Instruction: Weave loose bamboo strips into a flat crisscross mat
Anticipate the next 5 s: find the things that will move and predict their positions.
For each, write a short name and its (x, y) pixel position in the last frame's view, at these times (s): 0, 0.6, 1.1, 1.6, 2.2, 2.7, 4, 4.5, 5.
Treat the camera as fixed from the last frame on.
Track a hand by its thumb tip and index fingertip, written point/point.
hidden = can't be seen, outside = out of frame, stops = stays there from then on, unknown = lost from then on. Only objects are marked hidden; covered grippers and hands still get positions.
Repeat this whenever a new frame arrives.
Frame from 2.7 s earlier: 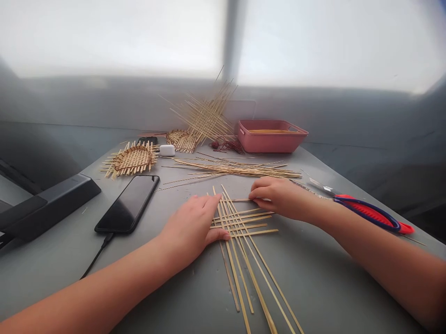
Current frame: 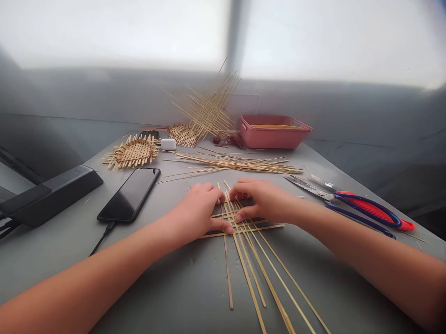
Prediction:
left hand: (238, 232)/(223, 207) (237, 232)/(224, 213) (238, 232)/(224, 211) (237, 237)/(226, 218) (237, 242)/(226, 219) (236, 241)/(227, 219) (240, 215)/(236, 201) (241, 212)/(236, 204) (240, 211)/(236, 202)
right hand: (234, 221)/(232, 204) (235, 219)/(236, 209) (235, 217)/(236, 210) (255, 237)/(235, 206) (251, 240)/(235, 209) (254, 236)/(238, 206) (244, 245)/(224, 224) (247, 249)/(223, 226) (249, 262)/(224, 216)

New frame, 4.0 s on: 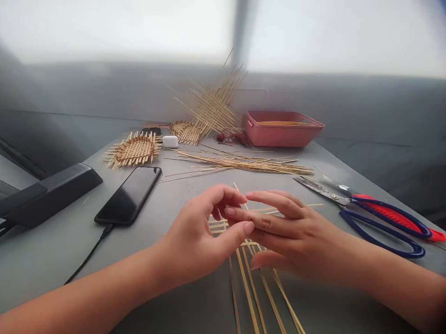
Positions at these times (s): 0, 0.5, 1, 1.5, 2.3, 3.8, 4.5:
left hand: (249, 225)/(245, 208) (251, 223)/(244, 211) (250, 222)/(245, 210) (248, 207)/(241, 203) (245, 208)/(241, 202) (245, 204)/(238, 208) (220, 173)/(219, 174)
right hand: (253, 257)/(230, 232) (256, 262)/(229, 235) (259, 281)/(230, 225) (275, 310)/(240, 209) (263, 299)/(231, 212) (256, 294)/(230, 223) (266, 252)/(243, 192)

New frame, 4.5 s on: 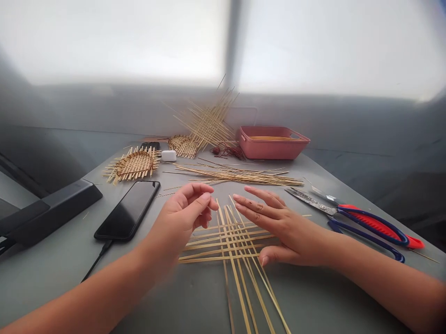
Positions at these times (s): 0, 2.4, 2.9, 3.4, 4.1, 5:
woven bamboo strip lattice: (236, 241) (236, 241) (236, 241) (240, 225) (237, 216) (240, 226)
right hand: (257, 264)/(235, 207) (287, 205)/(263, 170) (267, 197)/(255, 192) (253, 204)/(256, 205) (257, 199)/(264, 200) (258, 213)/(258, 227)

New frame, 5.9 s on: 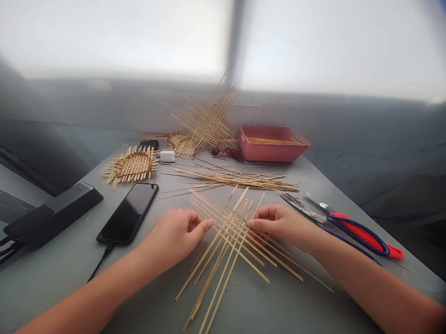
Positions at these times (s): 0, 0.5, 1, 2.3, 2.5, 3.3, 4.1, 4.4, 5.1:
woven bamboo strip lattice: (233, 232) (229, 236) (227, 245) (234, 247) (232, 240) (227, 230) (254, 211) (280, 152) (219, 255)
left hand: (214, 220)/(201, 239) (225, 249)/(219, 227) (229, 263)/(223, 234) (228, 257)/(227, 232) (222, 247)/(223, 227) (216, 238)/(211, 228) (185, 186)/(182, 193) (171, 174)/(185, 182) (205, 210)/(215, 204)
right hand: (243, 225)/(252, 235) (237, 236)/(233, 225) (232, 261)/(221, 231) (240, 240)/(236, 223) (252, 216)/(254, 217) (246, 219)/(237, 208) (265, 195)/(265, 200) (295, 166)/(295, 173) (259, 272)/(274, 299)

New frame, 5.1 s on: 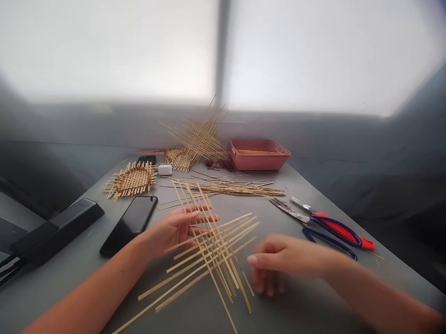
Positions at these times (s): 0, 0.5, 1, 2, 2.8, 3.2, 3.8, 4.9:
single thin bamboo strip: hidden hidden hidden hidden (230, 147) (235, 194) (248, 208) (239, 206)
left hand: (202, 213)/(211, 208) (207, 218)/(210, 215) (204, 216)/(210, 214) (203, 218)/(209, 217) (204, 219)/(209, 217) (206, 221)/(210, 217) (207, 222)/(212, 219) (209, 226)/(213, 223)
right hand: (248, 260)/(261, 282) (234, 176)/(230, 179) (228, 183)/(225, 186) (226, 184)/(223, 187) (232, 152)/(229, 150) (219, 194)/(218, 188) (236, 192)/(234, 191) (227, 206)/(224, 208)

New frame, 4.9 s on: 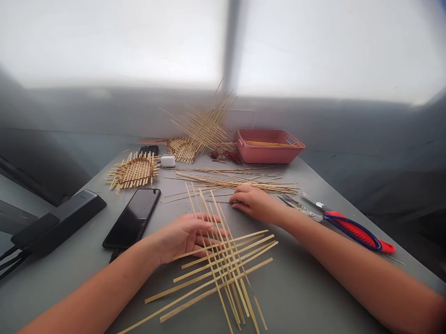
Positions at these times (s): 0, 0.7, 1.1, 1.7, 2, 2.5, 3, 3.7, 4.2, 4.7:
woven bamboo strip lattice: (224, 261) (222, 261) (223, 273) (222, 271) (222, 272) (220, 272) (222, 276) (225, 274) stops
single thin bamboo strip: (247, 203) (250, 208) (248, 209) (247, 214) (242, 217) (241, 221) (237, 223) stops
left hand: (216, 226)/(220, 222) (217, 219)/(214, 222) (221, 225)/(215, 225) (221, 225)/(215, 227) (221, 225)/(215, 226) (220, 225)/(212, 223) (217, 216)/(213, 225) (218, 220)/(208, 224) stops
right hand: (234, 203)/(231, 204) (242, 208)/(236, 211) (234, 207)/(236, 215) (235, 216)/(242, 221) (232, 218)/(236, 223) (232, 222)/(239, 229) (228, 226)/(231, 230) (230, 226)/(230, 212) stops

